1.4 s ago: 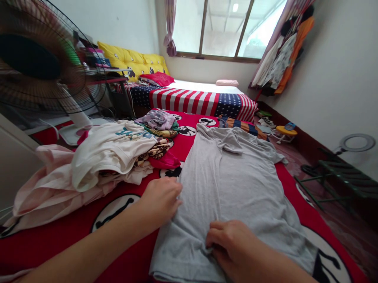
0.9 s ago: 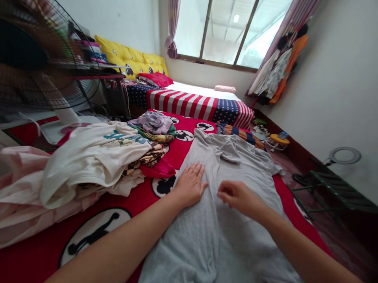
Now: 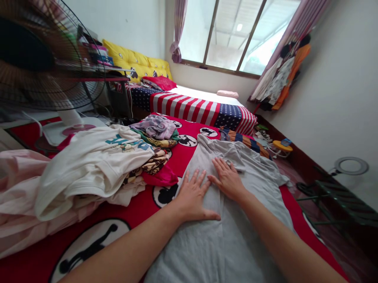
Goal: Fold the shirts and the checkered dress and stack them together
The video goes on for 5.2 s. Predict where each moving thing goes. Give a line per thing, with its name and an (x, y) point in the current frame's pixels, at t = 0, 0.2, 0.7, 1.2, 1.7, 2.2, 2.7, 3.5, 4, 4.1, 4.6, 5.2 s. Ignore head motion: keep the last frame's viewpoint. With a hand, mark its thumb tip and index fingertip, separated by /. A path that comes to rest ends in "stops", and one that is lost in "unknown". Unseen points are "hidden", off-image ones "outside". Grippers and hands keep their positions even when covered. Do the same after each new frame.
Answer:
light gray T-shirt: (233, 212) (232, 206) (222, 185) (221, 182) (219, 178) (226, 183) (223, 179) (219, 181) (222, 205) (221, 208) (240, 209) (236, 198)
left hand: (222, 219)/(213, 178) (223, 221)/(213, 180) (197, 169)/(198, 163) (193, 168)/(198, 166) (191, 171)/(196, 171) (191, 171)/(196, 171) (192, 171)/(197, 171) (191, 169)/(196, 169) (191, 169)/(194, 164) (191, 169)/(193, 164) (195, 171)/(201, 162) (233, 182)/(231, 165)
right hand: (213, 172)/(217, 161) (226, 168)/(230, 164) (210, 136)/(208, 136) (210, 132)/(211, 135) (207, 136)/(209, 138) (217, 143)/(217, 143) (215, 136)/(212, 135) (203, 140)/(203, 134) (199, 165)/(202, 152) (200, 175)/(204, 161) (196, 258)/(194, 216) (251, 188)/(248, 187)

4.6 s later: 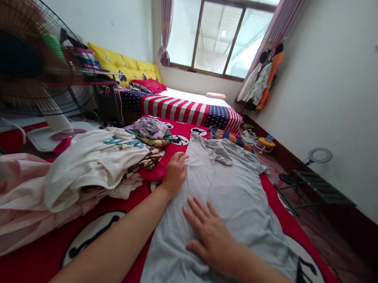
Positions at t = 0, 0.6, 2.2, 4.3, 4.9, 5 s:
light gray T-shirt: (224, 193) (223, 186) (226, 178) (212, 187) (220, 200) (220, 200)
left hand: (187, 165)/(191, 158) (221, 174)/(218, 159) (221, 169)/(216, 158) (210, 152)/(208, 147) (215, 164)/(215, 159) (214, 164)/(215, 158)
right hand: (190, 235)/(187, 203) (235, 176)/(232, 176) (231, 153)/(236, 155) (252, 196)/(251, 193) (291, 258)/(299, 253) (285, 256)/(295, 258)

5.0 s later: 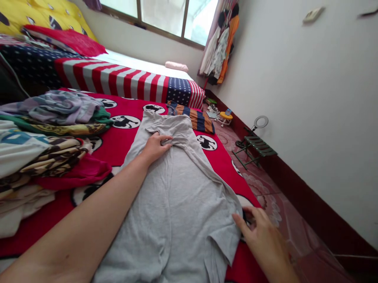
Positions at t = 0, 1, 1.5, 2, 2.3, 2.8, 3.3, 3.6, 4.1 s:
light gray T-shirt: (180, 182) (159, 173) (160, 176) (162, 183) (156, 187) (157, 182) (158, 180) (155, 187) (155, 198)
left hand: (172, 145)/(173, 138) (163, 109)/(167, 101) (150, 119)/(154, 110) (155, 238)/(163, 235) (150, 253)/(171, 225) (171, 221)/(187, 199) (161, 226)/(182, 198) (138, 250)/(157, 244) outside

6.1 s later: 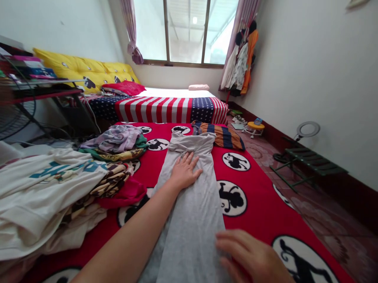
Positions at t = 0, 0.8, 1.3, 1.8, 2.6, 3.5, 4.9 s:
light gray T-shirt: (192, 197) (183, 182) (188, 178) (182, 181) (185, 181) (187, 184) (191, 179)
left hand: (201, 170)/(198, 158) (200, 138)/(200, 139) (214, 135)/(212, 136) (210, 132)/(210, 128) (208, 135)/(209, 135) (211, 146)/(210, 141) (189, 164)/(184, 154)

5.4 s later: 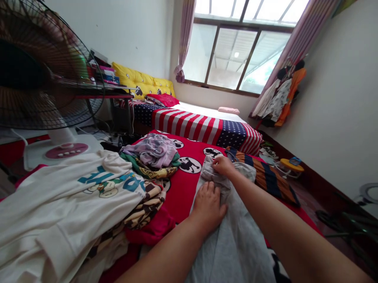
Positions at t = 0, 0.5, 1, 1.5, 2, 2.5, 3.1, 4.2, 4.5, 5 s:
light gray T-shirt: (233, 216) (231, 218) (232, 223) (222, 243) (219, 257) (216, 266) outside hidden (235, 265) (228, 255)
left hand: (227, 205)/(219, 191) (227, 205)/(219, 192) (228, 205)/(216, 184) (221, 199)/(216, 186) (222, 208)/(216, 191) (216, 221)/(213, 203) outside unknown
right hand: (214, 165)/(212, 163) (214, 159)/(212, 158) (218, 175)/(218, 167) (222, 203)/(223, 187) (224, 210)/(223, 194) (223, 210)/(223, 193) outside unknown

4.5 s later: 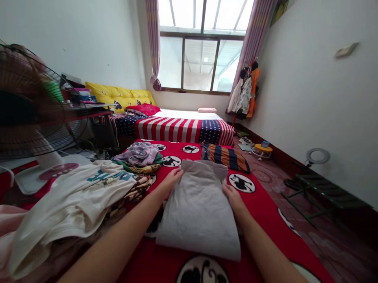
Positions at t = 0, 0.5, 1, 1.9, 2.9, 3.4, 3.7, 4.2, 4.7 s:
light gray T-shirt: (200, 211) (199, 211) (203, 213) (202, 216) (199, 229) (197, 232) (200, 230) (196, 233) (198, 233)
left hand: (187, 170)/(186, 172) (185, 183)/(186, 174) (200, 179)/(204, 169) (197, 213)/(195, 189) (170, 279)/(177, 281) (197, 187)/(193, 176) (191, 183)/(187, 174) (201, 197)/(204, 183) (197, 188)/(198, 177)
right hand: (222, 184)/(220, 183) (217, 191)/(216, 185) (212, 176)/(209, 166) (200, 194)/(204, 176) outside (199, 191)/(206, 179) (216, 185)/(223, 178) (197, 195)/(200, 182) (207, 191)/(210, 178)

